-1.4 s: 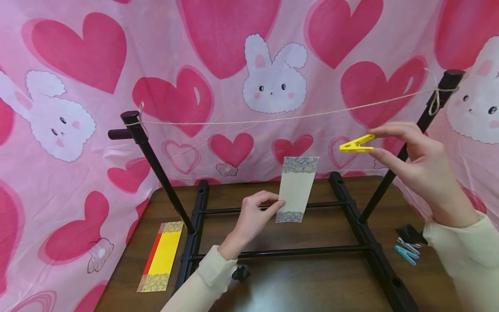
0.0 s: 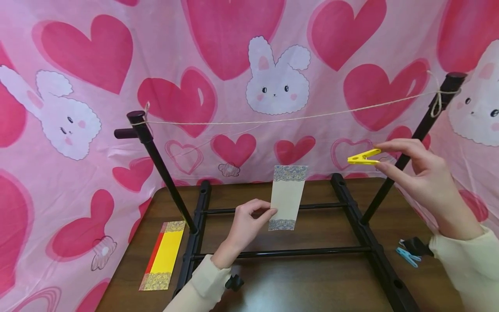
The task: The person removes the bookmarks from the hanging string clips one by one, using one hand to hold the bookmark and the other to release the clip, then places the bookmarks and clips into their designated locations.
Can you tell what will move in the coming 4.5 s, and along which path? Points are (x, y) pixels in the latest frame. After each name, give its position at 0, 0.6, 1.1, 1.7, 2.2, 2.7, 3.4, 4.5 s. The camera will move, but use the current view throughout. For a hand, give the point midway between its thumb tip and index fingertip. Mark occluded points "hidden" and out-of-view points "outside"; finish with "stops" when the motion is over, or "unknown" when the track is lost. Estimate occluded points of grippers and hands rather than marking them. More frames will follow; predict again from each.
cream bookmark with patterned ends: (287, 198) (283, 199) (277, 201) (271, 203) (266, 205) (260, 206) (249, 209) (233, 212)
yellow clothespin: (363, 159) (365, 162) (367, 166) (372, 171) (374, 174) (375, 176) (376, 178) (376, 180)
left hand: (277, 212) (273, 214) (269, 215) (262, 217) (256, 219) (252, 220) (240, 223) (224, 226)
right hand: (383, 157) (383, 162) (385, 165) (388, 170) (391, 172) (391, 174) (393, 177) (392, 178)

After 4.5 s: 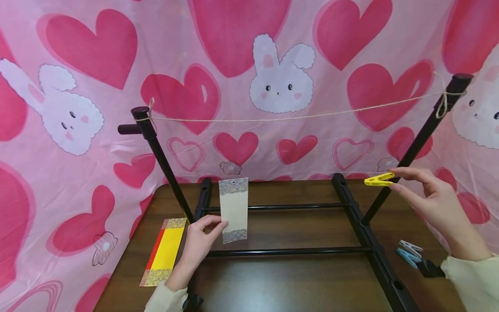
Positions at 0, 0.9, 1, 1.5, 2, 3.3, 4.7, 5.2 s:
cream bookmark with patterned ends: (235, 211) (218, 213) (217, 214) (214, 215) (211, 217) (194, 221) (169, 226) (161, 226)
yellow clothespin: (379, 180) (381, 184) (381, 184) (381, 188) (382, 190) (385, 196) (387, 200) (387, 204)
left hand: (225, 224) (210, 227) (209, 227) (206, 228) (203, 229) (186, 236) (161, 242) (152, 243)
right hand: (395, 179) (397, 183) (397, 184) (399, 186) (400, 189) (403, 194) (404, 201) (403, 205)

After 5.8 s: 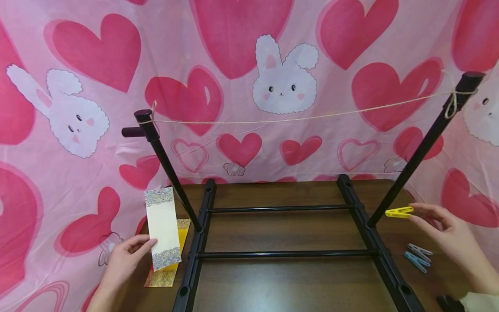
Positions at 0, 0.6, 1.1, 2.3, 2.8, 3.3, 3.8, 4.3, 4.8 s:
cream bookmark with patterned ends: (163, 228) (163, 233) (166, 235) (176, 245) (176, 247) (177, 249) stops
yellow clothespin: (398, 212) (402, 221) (405, 229) (407, 237) (408, 242) (407, 244) (407, 247) (407, 250) (406, 255)
left hand: (152, 243) (151, 244) (155, 245) (166, 252) (166, 253) (167, 254) (165, 256) stops
right hand: (414, 214) (419, 226) (423, 234) (426, 242) (425, 245) (424, 246) (424, 249) (424, 253) (421, 258)

